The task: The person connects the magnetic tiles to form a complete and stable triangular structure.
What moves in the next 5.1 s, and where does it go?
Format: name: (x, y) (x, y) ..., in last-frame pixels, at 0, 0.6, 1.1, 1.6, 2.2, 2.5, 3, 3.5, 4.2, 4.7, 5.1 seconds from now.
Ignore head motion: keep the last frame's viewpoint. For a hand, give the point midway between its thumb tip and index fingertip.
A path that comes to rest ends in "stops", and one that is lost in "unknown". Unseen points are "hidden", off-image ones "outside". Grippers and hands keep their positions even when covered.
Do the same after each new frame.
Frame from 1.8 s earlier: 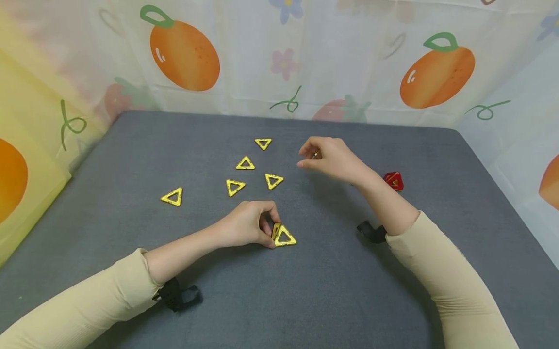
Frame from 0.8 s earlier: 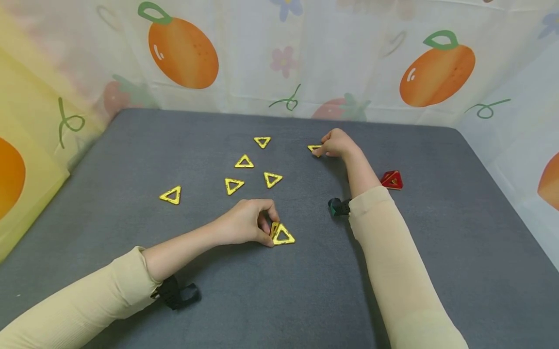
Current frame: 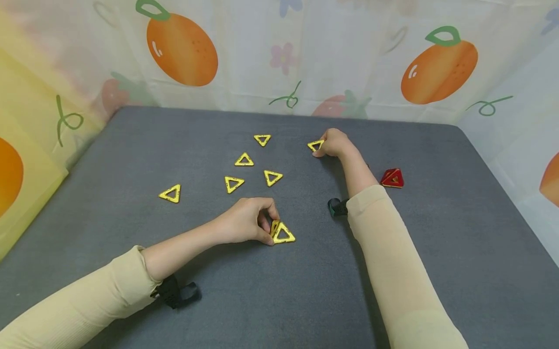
yellow and red triangular magnetic tile: (316, 145) (315, 146) (309, 145) (307, 168) (298, 203) (295, 215) (293, 222) (289, 225) (285, 228) stops
right hand: (311, 150) (308, 145) (305, 142) (302, 163) (290, 199) (288, 211) (285, 220) (283, 227) (282, 230) stops

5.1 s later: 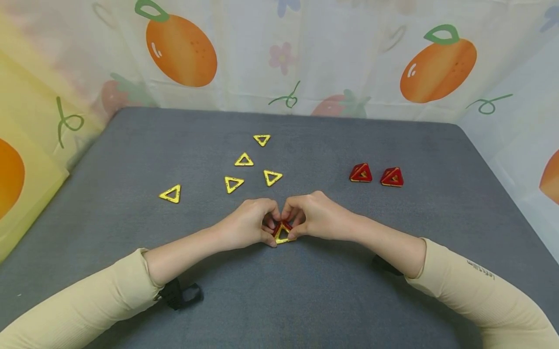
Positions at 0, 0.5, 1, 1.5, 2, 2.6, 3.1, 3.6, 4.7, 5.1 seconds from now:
right hand: (280, 231) (280, 230) (281, 229) (282, 227) (284, 188) (268, 162) (261, 169) (260, 174) (268, 171) (272, 174)

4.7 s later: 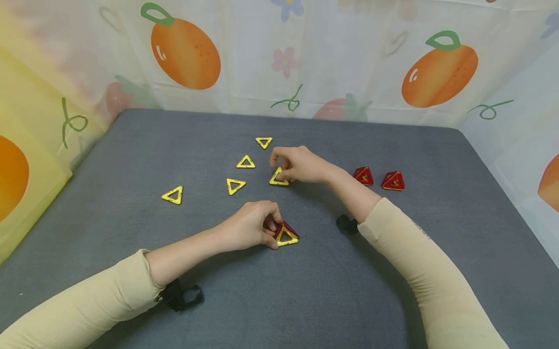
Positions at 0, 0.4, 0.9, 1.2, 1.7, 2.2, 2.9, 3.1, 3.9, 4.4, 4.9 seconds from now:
yellow and red triangular magnetic tile: (279, 177) (281, 176) (289, 184) (294, 194) (294, 226) (286, 236) stops
right hand: (270, 173) (274, 177) (285, 185) (289, 197) (289, 223) (285, 237) (285, 233) (288, 236) (287, 241) stops

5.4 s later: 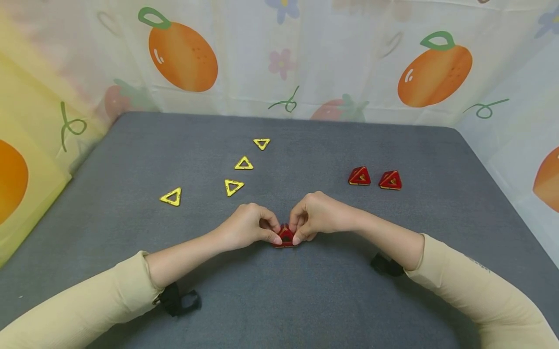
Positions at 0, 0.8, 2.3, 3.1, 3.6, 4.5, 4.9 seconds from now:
red and yellow magnetic tile pyramid assembly: (285, 237) (300, 200) (328, 173) stops
yellow and red triangular magnetic tile: (285, 238) (300, 201) (328, 174) stops
left hand: (275, 237) (292, 201) (319, 175) (311, 167) (258, 158) (170, 193) (171, 193)
right hand: (289, 239) (302, 204) (328, 173) (326, 158) (316, 153) (286, 153) (264, 142)

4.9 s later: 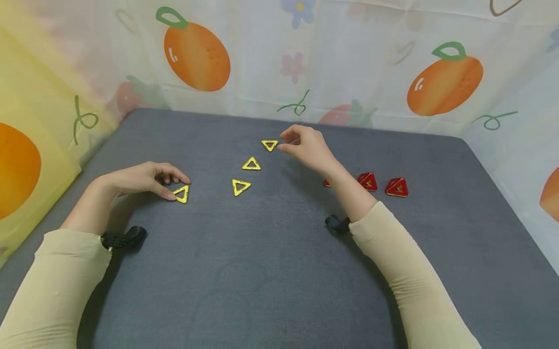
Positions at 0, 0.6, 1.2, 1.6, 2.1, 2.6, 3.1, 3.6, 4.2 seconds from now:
yellow triangular magnetic tile: (182, 194) (182, 194) (181, 194) (180, 193) (213, 198) (281, 229) (294, 239) stops
left hand: (180, 190) (179, 190) (179, 190) (178, 190) (213, 191) (277, 222) (289, 234) (287, 237) (287, 240)

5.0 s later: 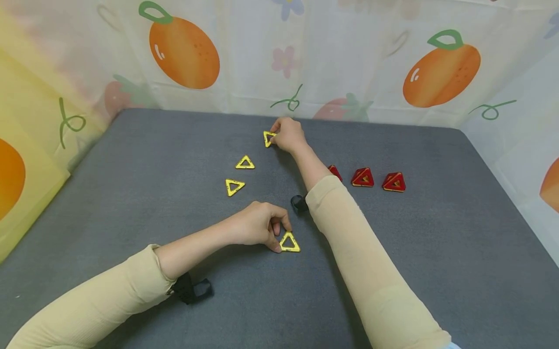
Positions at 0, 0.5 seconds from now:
yellow triangular magnetic tile: (270, 138) (273, 124)
right hand: (266, 137) (270, 123)

